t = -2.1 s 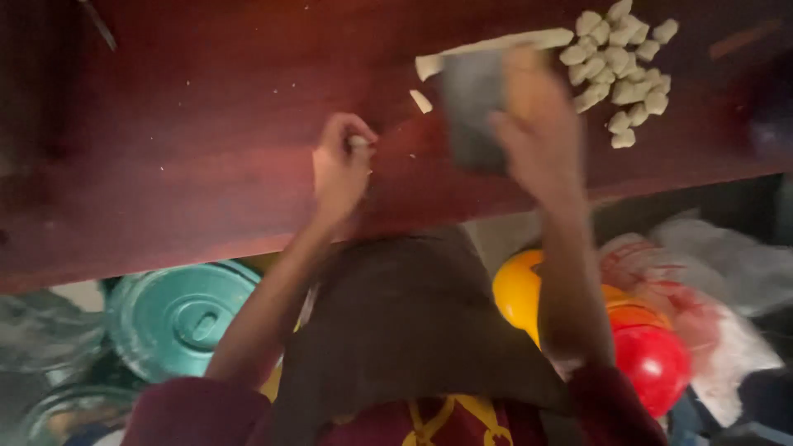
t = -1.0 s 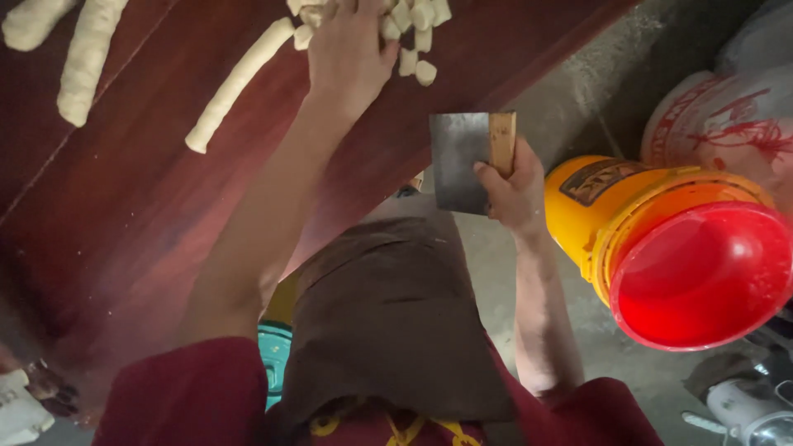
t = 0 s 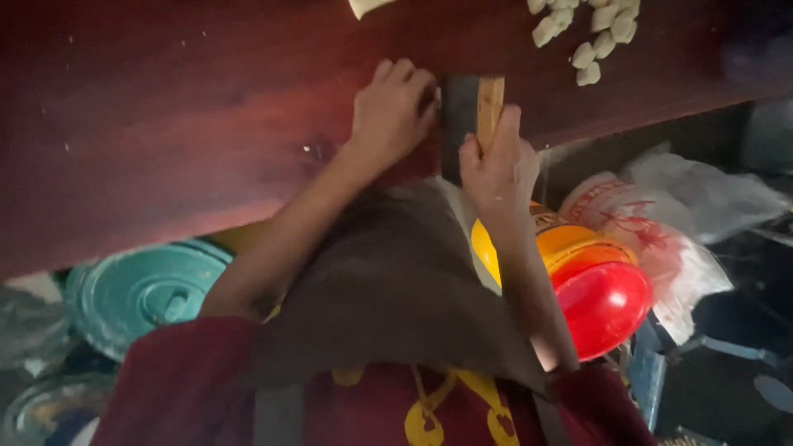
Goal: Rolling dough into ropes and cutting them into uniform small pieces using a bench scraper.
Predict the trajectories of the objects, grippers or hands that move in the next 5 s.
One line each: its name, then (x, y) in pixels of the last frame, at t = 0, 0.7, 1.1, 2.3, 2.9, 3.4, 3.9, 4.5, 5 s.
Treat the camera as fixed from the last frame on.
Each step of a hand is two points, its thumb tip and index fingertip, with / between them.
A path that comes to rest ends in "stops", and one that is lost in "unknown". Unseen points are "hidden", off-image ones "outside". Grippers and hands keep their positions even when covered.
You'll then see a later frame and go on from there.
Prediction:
metal bench scraper with wooden handle: (471, 126) (556, 152) (638, 126) (623, 129) (621, 123) (617, 124) (630, 113) (498, 78) (492, 35)
small dough piece: (436, 95) (455, 93) (596, 25) hidden hidden hidden hidden hidden hidden
small dough piece: hidden hidden hidden hidden hidden outside (520, 28) (458, 57) (481, 51)
left hand: (433, 101)/(431, 84) (434, 77)/(429, 73) (587, 44)/(600, 15) outside (575, 1)/outside outside (514, 29)/(524, 21) (451, 72)/(448, 47) (451, 59)/(448, 46)
right hand: (471, 132)/(495, 114) (561, 156)/(575, 151) (641, 135)/(650, 135) (629, 134)/(637, 137) (627, 131)/(635, 127) (623, 128)/(630, 128) (633, 122)/(641, 121) (498, 91)/(528, 68) (492, 70)/(522, 36)

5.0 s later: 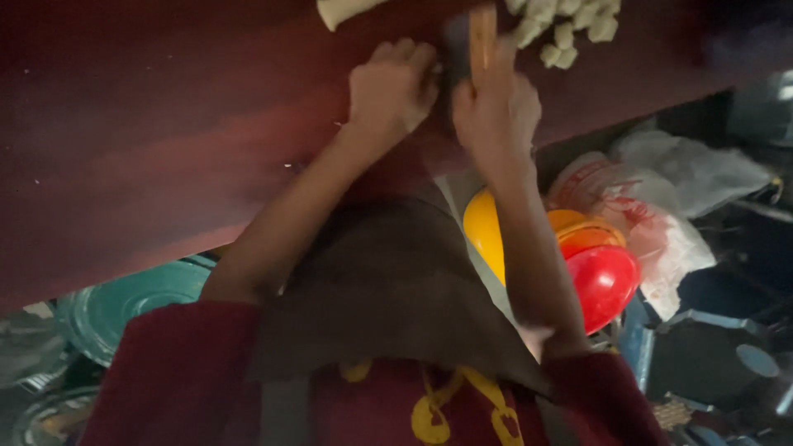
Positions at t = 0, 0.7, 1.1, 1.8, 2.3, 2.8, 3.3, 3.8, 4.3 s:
metal bench scraper with wooden handle: (472, 56) (573, 150) (602, 139) (552, 134) (455, 103) (464, 90) (532, 150) (489, 126) (451, 119)
small dough piece: (462, 72) (493, 62) hidden hidden hidden hidden hidden hidden hidden
small dough piece: hidden hidden hidden (428, 80) (423, 76) (408, 84) (474, 72) (469, 23) hidden
left hand: (431, 80)/(428, 68) (492, 71)/(479, 56) outside (408, 88)/(418, 60) (418, 88)/(412, 63) (401, 83)/(395, 76) (472, 79)/(464, 63) outside outside
right hand: (473, 90)/(502, 57) (574, 152)/(589, 150) (605, 146)/(617, 146) (557, 145)/(571, 139) (467, 122)/(486, 97) (473, 103)/(496, 63) (538, 153)/(554, 138) (497, 134)/(505, 113) (468, 123)/(475, 108)

